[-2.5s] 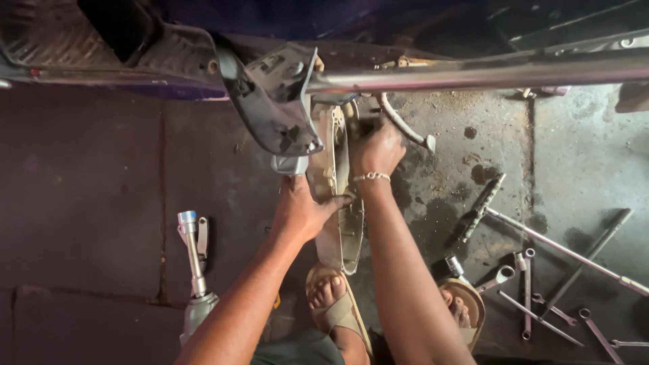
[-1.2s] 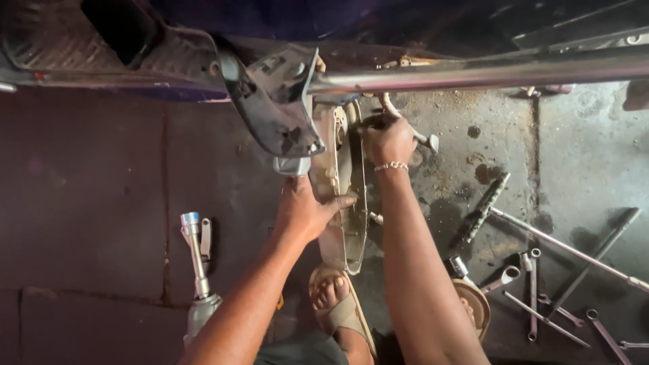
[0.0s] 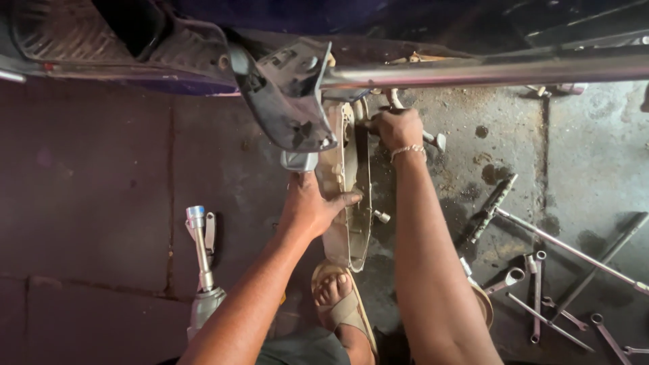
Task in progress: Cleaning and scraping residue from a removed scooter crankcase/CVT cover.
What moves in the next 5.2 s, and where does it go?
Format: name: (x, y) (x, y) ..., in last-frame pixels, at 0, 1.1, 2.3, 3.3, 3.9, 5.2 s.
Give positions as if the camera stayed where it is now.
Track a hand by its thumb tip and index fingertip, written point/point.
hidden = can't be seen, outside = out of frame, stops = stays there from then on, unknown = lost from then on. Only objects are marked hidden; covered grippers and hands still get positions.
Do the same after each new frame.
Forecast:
metal CVT cover: (347, 185) (348, 182) (349, 182) (344, 182) (349, 178) (350, 165)
yellow scraper blade: hidden hidden hidden (410, 149) (415, 147) (361, 174)
left hand: (357, 197)/(307, 145) (357, 197)/(311, 147) (358, 197)/(310, 147) (356, 198)/(306, 146) (357, 215)/(319, 171) (358, 212)/(324, 157)
right hand: (379, 112)/(385, 119) (382, 120)/(391, 124) (384, 116)/(392, 108) (416, 125)/(410, 105) (398, 151)/(395, 156) (364, 195)/(357, 194)

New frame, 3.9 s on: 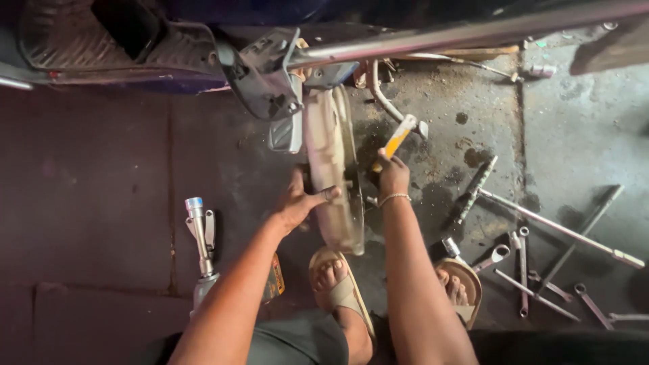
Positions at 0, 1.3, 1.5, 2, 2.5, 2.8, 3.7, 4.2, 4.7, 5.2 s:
metal CVT cover: (335, 167) (335, 156) (329, 155) (342, 142) (347, 127) (356, 135) (329, 134) (357, 147) (375, 134) (374, 150)
yellow scraper blade: (396, 141) (346, 163) (394, 126) (415, 176) (415, 199) (422, 202) (443, 209) (477, 218) stops
black rag: hidden hidden hidden hidden hidden (483, 197) (456, 120) (457, 131) stops
left hand: (343, 199)/(308, 164) (344, 196)/(311, 151) (325, 195)/(297, 155) (336, 162)/(300, 136) (339, 145)/(310, 122) (337, 131)/(321, 116) (316, 119)/(272, 83) (329, 123)/(315, 109) (328, 80)/(317, 73) (324, 63)/(326, 51)
right hand: (380, 145)/(378, 150) (349, 180)/(343, 180) (379, 157)/(377, 156) (392, 174)/(394, 171) (398, 202)/(398, 202) (395, 221)/(398, 209) (455, 181)/(462, 189) (395, 161)/(421, 138) (363, 185)/(385, 162) (368, 194)/(399, 167)

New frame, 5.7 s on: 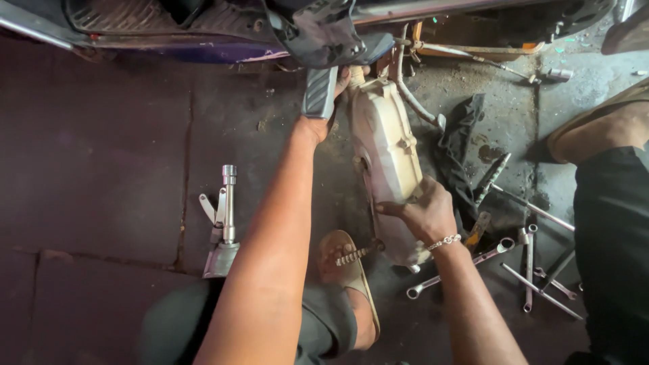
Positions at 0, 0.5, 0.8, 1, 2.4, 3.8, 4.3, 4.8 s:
metal CVT cover: (388, 167) (390, 161) (393, 155) (397, 150) (400, 148) (415, 147) (423, 144) (414, 150)
left hand: (349, 76)/(342, 58) (381, 63)/(373, 57) (374, 59)/(372, 69) (368, 60)/(367, 68) (372, 57)/(370, 62) (361, 75)/(351, 64) (363, 90)/(351, 78) (350, 88)/(347, 87)
right hand: (380, 207)/(404, 183) (382, 207)/(414, 183) (386, 205)/(420, 190) (398, 201)/(427, 177) (398, 199)/(438, 179) (432, 194)/(448, 158) (436, 185)/(454, 160) (428, 198)/(456, 174)

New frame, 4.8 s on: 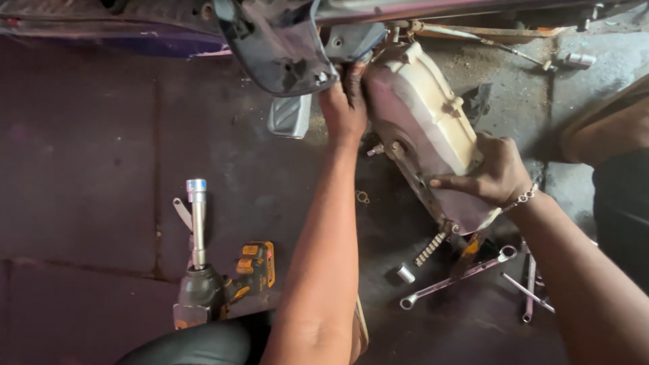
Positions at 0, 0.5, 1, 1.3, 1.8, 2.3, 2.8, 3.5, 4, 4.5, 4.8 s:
metal CVT cover: (426, 137) (423, 151) (411, 158) (409, 168) (417, 173) (396, 193) (389, 192) (375, 182) (378, 184) stops
left hand: (357, 65)/(354, 64) (354, 68)/(346, 67) (357, 82)/(350, 71) (359, 88)/(351, 71) (356, 101)/(353, 88) (359, 107)/(355, 91) (356, 95)/(353, 83) (345, 96)/(348, 86) (346, 99)/(346, 91) (348, 98)/(344, 92) (347, 93)/(345, 86)
right hand: (439, 189)/(471, 163) (434, 196)/(443, 173) (440, 162)/(442, 145) (378, 84)/(389, 61) (385, 88)/(394, 63) (388, 96)/(381, 76) (384, 99)/(365, 79) (387, 86)/(367, 68) (388, 87)/(370, 73) (388, 89)/(375, 76) (390, 87)/(377, 69)

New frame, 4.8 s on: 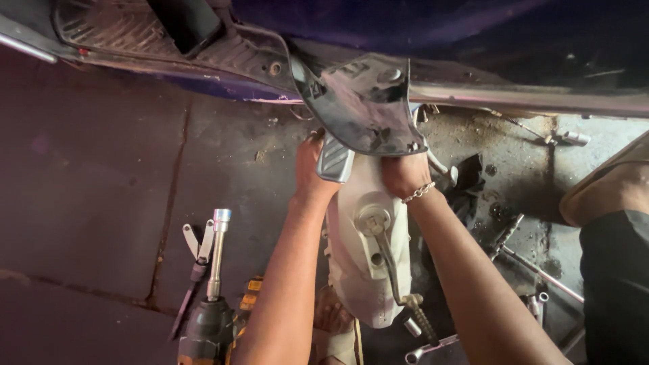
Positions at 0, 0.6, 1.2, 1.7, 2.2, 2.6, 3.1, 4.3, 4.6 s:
metal CVT cover: (370, 235) (374, 236) (369, 233) (375, 249) (385, 336) outside outside outside outside
left hand: (348, 146)/(346, 139) (347, 145)/(351, 134) (345, 142)/(348, 134) (331, 158)/(334, 149) (365, 213)/(364, 201) (397, 308)/(404, 232) outside/(437, 339) outside unknown
right hand: (386, 144)/(375, 126) (376, 135)/(363, 124) (382, 151)/(369, 143) (356, 182)/(364, 154) (399, 325)/(428, 235) outside/(486, 278) (399, 317)/(407, 293) outside outside

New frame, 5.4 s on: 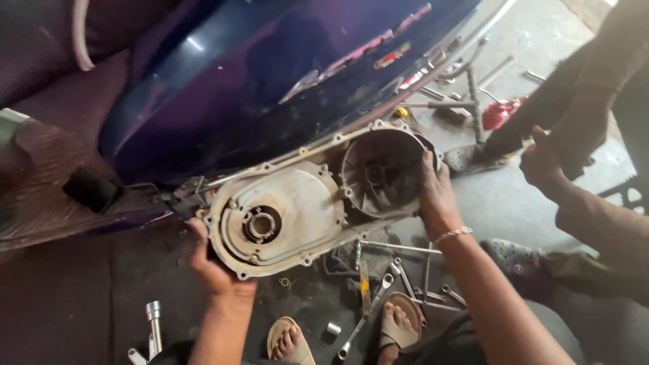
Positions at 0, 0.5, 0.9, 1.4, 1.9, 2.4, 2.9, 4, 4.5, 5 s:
metal CVT cover: (316, 200) (320, 192) (328, 186) (340, 195) (325, 194) (338, 192) (331, 193) (337, 195) (331, 197) (332, 195)
yellow scraper blade: (365, 286) (365, 286) (365, 286) (359, 257) (343, 178) (382, 166) (378, 151) (398, 150) (391, 144) hidden
left hand: (190, 223)/(217, 197) (195, 211)/(216, 193) (204, 209)/(224, 194) (217, 213)/(238, 191) (216, 207)/(238, 186) (220, 209)/(235, 185) (219, 207)/(236, 183) (225, 212)/(247, 193) stops
right hand: (432, 156)/(426, 154) (390, 228)/(390, 230) (364, 259)/(370, 257) (362, 270)/(366, 265) (363, 185)/(353, 185) (377, 174)/(380, 157) (384, 150)/(383, 139) (378, 154)/(380, 146) (396, 135)/(398, 128) (378, 157)/(366, 147)

